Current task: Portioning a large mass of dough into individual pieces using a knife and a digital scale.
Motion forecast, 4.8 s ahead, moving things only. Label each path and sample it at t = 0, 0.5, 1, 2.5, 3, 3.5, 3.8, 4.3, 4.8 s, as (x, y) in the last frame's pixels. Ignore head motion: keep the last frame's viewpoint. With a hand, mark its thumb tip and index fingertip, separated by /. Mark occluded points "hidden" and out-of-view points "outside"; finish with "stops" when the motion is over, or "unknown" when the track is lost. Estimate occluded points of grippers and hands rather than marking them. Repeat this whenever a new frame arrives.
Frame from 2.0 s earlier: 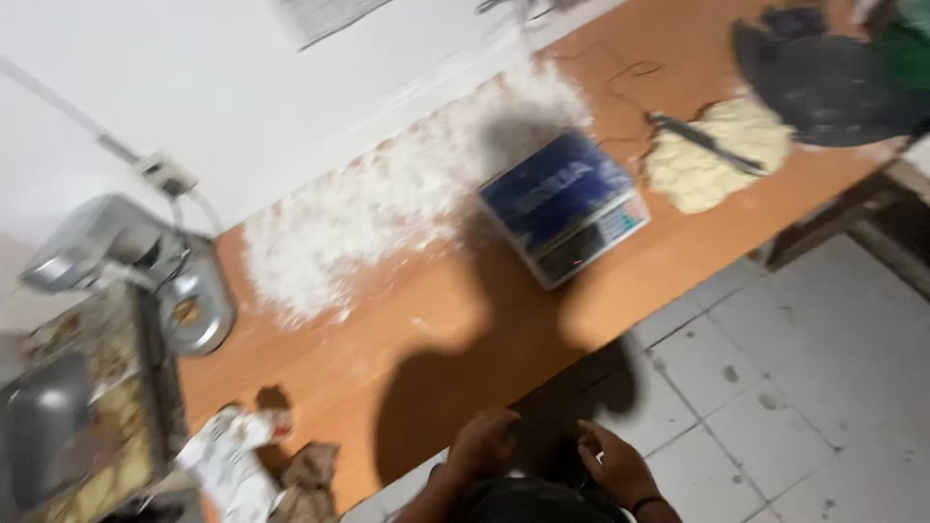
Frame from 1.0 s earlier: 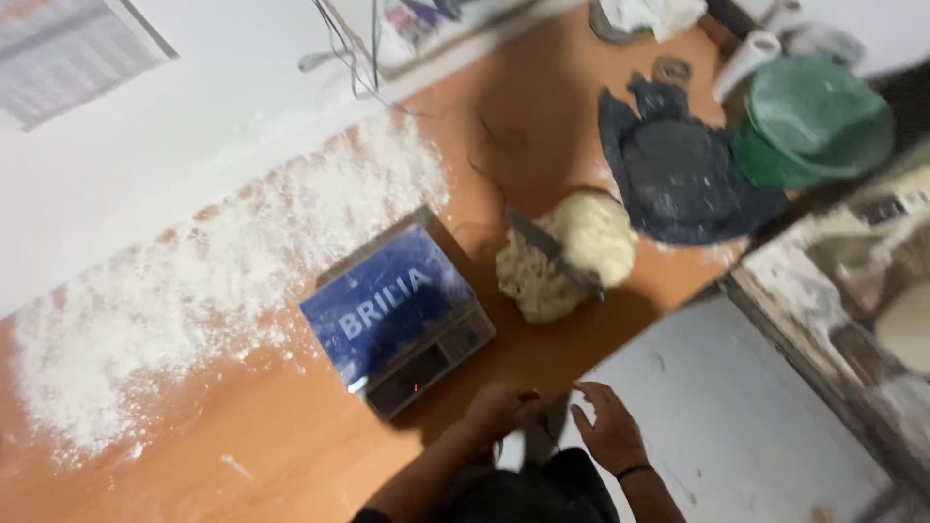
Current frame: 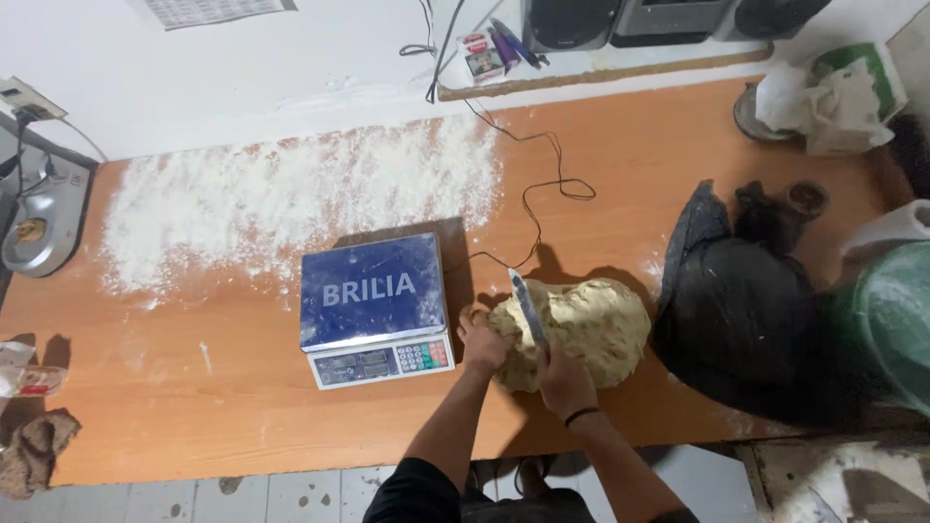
kitchen knife: (529, 312) (517, 316) (519, 340) (535, 404) (581, 414) (543, 386) (440, 408) (426, 408) (461, 454)
strip of dough: hidden hidden hidden (486, 358) (528, 383) (451, 406) (447, 405) (431, 406) (435, 407)
left hand: (517, 340)/(486, 318) (502, 339)/(497, 314) (494, 350)/(487, 330) (491, 368)/(491, 350) (518, 393)/(523, 375) (442, 427)/(437, 428) (419, 431)/(412, 388) (394, 436)/(394, 408) (391, 432)/(393, 395)
right hand: (542, 351)/(551, 340) (533, 351)/(540, 344) (532, 381)/(532, 369) (562, 475)/(573, 472) (591, 464)/(605, 469) (553, 431)/(564, 429) (457, 459)/(456, 441) (436, 447)/(445, 443) (469, 504)/(484, 505)

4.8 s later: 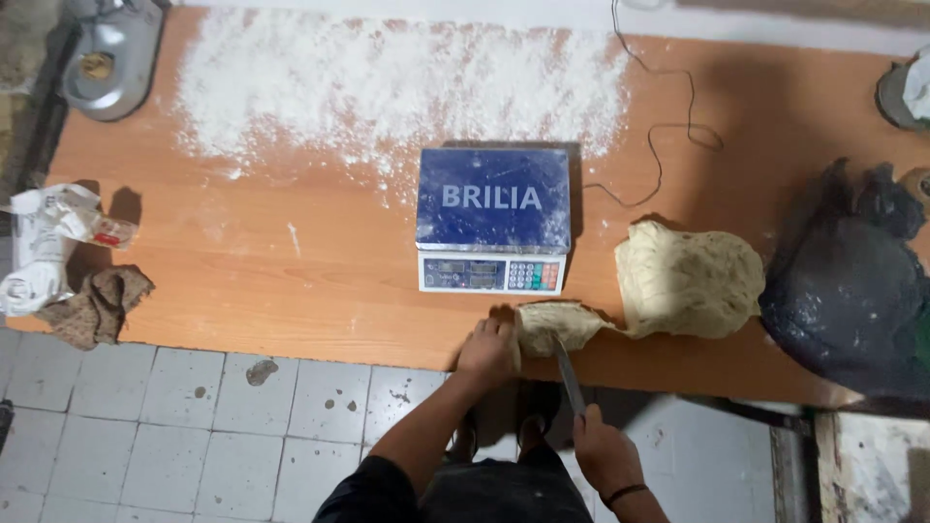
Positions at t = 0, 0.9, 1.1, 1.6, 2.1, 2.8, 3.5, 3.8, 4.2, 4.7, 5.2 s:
kitchen knife: (568, 378) (581, 362) (583, 364) (551, 355) (518, 392) (553, 389) (558, 386) (521, 337) (501, 407) (558, 391) (569, 360)
left hand: (508, 344)/(507, 310) (559, 369)/(539, 310) (548, 354)/(549, 330) (517, 343)/(515, 324) (481, 335)/(480, 328) (491, 295)/(492, 310) (499, 350)/(496, 340) (497, 351)/(496, 346) (478, 324)/(478, 317) (465, 202)/(441, 204) (526, 370)/(516, 336)
right hand: (577, 425)/(589, 428) (593, 407)/(604, 411) (594, 416)/(605, 411) (561, 394)/(570, 396) (539, 433)/(546, 429) (566, 432)/(573, 437) (564, 426)/(571, 435) (526, 371)/(537, 384) (519, 438)/(528, 443) (572, 431)/(575, 436) (587, 400)/(588, 401)

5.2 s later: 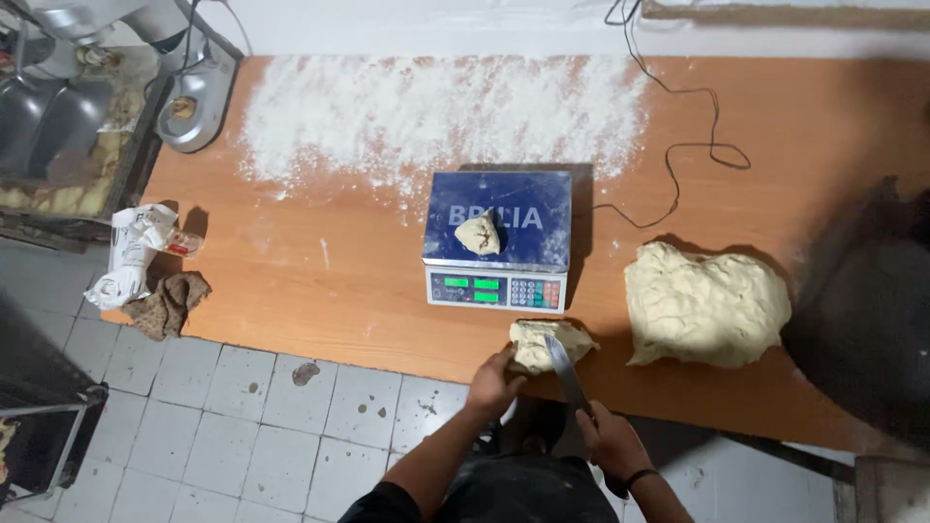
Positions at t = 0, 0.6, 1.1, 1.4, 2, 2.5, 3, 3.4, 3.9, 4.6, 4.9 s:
kitchen knife: (567, 378) (569, 373) (521, 283) (422, 263) (364, 257) (520, 324) (547, 374) (543, 369) (575, 391) (604, 411) (568, 382)
small dough piece: (478, 234) (478, 234) (483, 233) (410, 229) (279, 220) stops
small dough piece: hidden hidden hidden hidden hidden hidden hidden (516, 350) (494, 229) stops
left hand: (520, 383)/(512, 350) (511, 364)/(507, 358) (478, 239)/(467, 209) (370, 210)/(390, 205) (275, 222)/(279, 221) (485, 369)/(486, 330) (514, 368)/(525, 349) (506, 357)/(504, 334) (497, 270)/(466, 215) (551, 356)/(555, 343) (520, 363)/(530, 348)
right hand: (581, 419)/(585, 420) (583, 415)/(585, 416) (522, 329)/(527, 324) (430, 307)/(435, 305) (369, 290)/(374, 295) (513, 362)/(522, 373) (557, 421)/(565, 423) (558, 425)/(564, 415) (574, 433)/(586, 435) (597, 453)/(603, 464) (568, 426)/(578, 431)

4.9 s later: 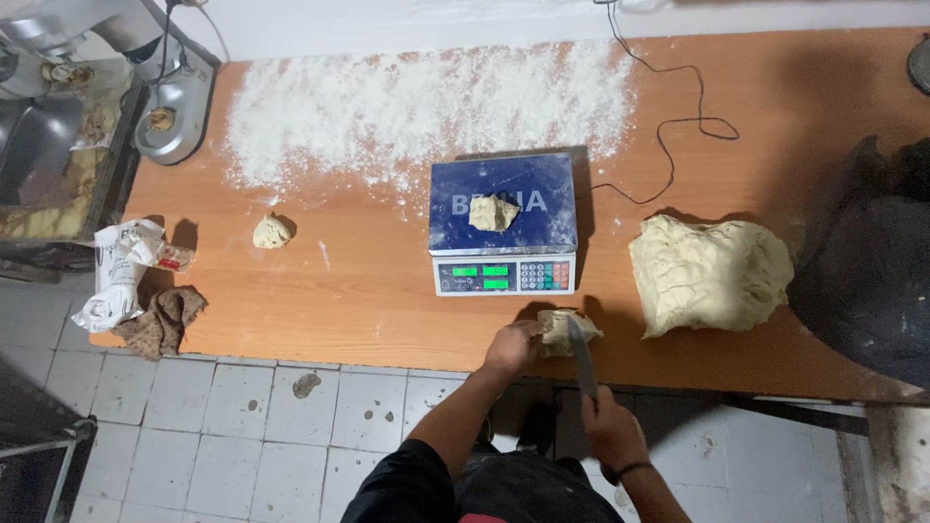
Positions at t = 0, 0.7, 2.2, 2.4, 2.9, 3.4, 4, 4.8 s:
kitchen knife: (583, 360) (555, 323) (588, 333) (625, 373) (572, 318) (417, 266) (461, 305) (571, 352)
small dough piece: (493, 214) (492, 213) (490, 226) (490, 226) (490, 226) (405, 222) (303, 204) (321, 215)
left hand: (535, 344)/(543, 329) (497, 242)/(481, 230) (537, 333)/(534, 334) (553, 330)/(544, 314) (483, 311)/(474, 296) (366, 218)/(397, 216) (299, 212)/(278, 195) (549, 340)/(557, 317)
right hand: (587, 403)/(597, 407) (555, 365)/(563, 362) (580, 373)/(581, 377) (615, 414)/(613, 422) (572, 358)/(574, 364) (436, 302)/(445, 298) (464, 337)/(474, 342) (578, 399)/(588, 393)

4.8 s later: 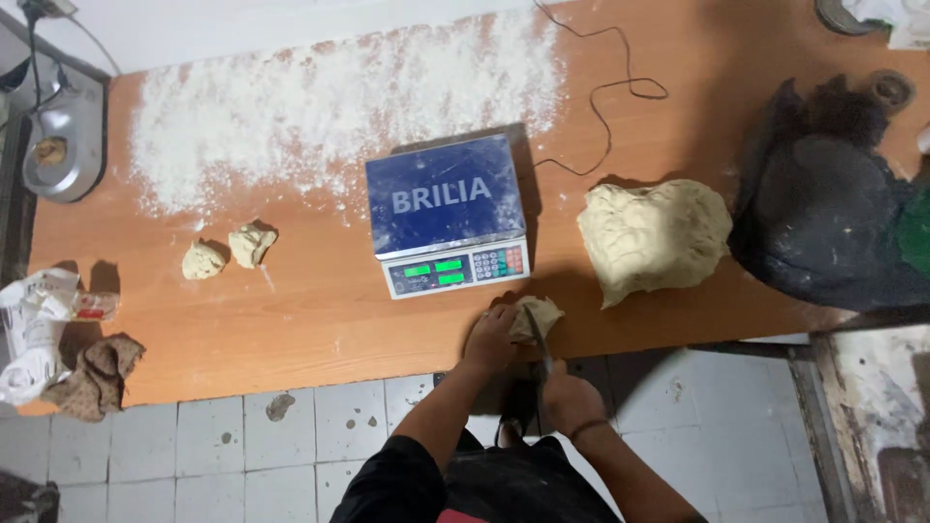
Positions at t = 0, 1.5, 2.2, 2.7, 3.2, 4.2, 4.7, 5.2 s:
kitchen knife: (538, 341) (574, 354) (542, 341) (517, 347) (525, 341) (558, 350) (558, 353) (471, 276)
left hand: (513, 336)/(517, 311) (525, 328)/(519, 312) (506, 324)/(510, 302) (492, 321)/(493, 322) (419, 255)/(415, 243) (519, 353)/(508, 320) (508, 323)/(502, 323) (407, 248)/(392, 231)
right hand: (552, 387)/(561, 379) (580, 398)/(587, 395) (549, 378)/(561, 377) (527, 382)/(539, 387) (537, 382)/(549, 381) (568, 393)/(576, 394) (565, 396)/(569, 396) (465, 311)/(476, 313)

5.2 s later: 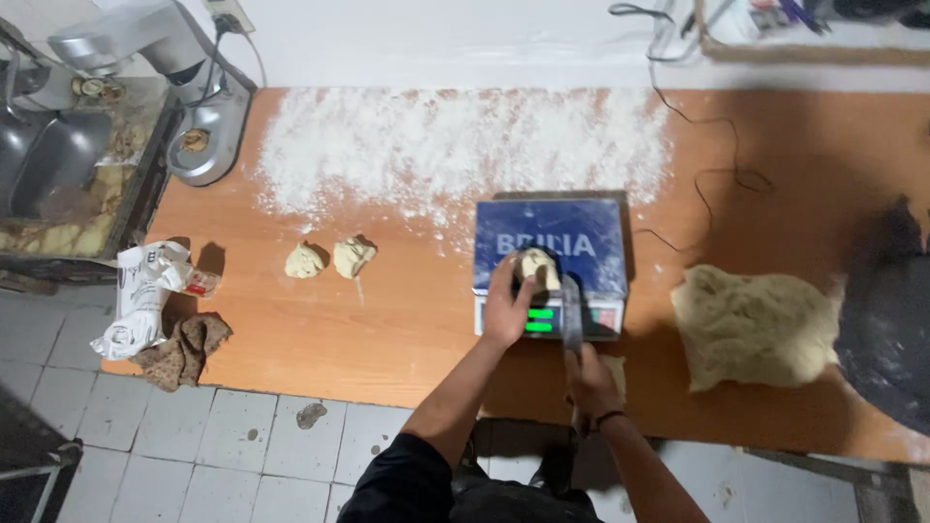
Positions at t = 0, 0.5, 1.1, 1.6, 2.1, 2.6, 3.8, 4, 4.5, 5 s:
kitchen knife: (573, 320) (488, 342) (645, 403) (668, 422) (753, 331) (706, 297) (734, 363) (771, 352) (723, 344) (790, 422)
strip of dough: (612, 378) (612, 378) (612, 378) (580, 352) (577, 244) stops
small dough piece: (536, 269) (400, 235) (405, 247) stops
left hand: (533, 280)/(518, 260) (394, 234)/(388, 221) (484, 355)/(517, 324) (593, 328)/(592, 330) (689, 295)/(682, 279) (693, 298)/(694, 287) (727, 349)/(714, 309) (704, 349)/(695, 309) (703, 341)/(682, 312) (705, 297)/(686, 292)
right hand: (562, 352)/(568, 357) (492, 382)/(499, 388) (631, 434)/(629, 443) (670, 469)/(671, 469) (750, 369)/(755, 388) (723, 330)/(720, 339) (768, 423)/(776, 422) (789, 403)/(801, 398) (749, 409)/(757, 401) (811, 477)/(819, 479)

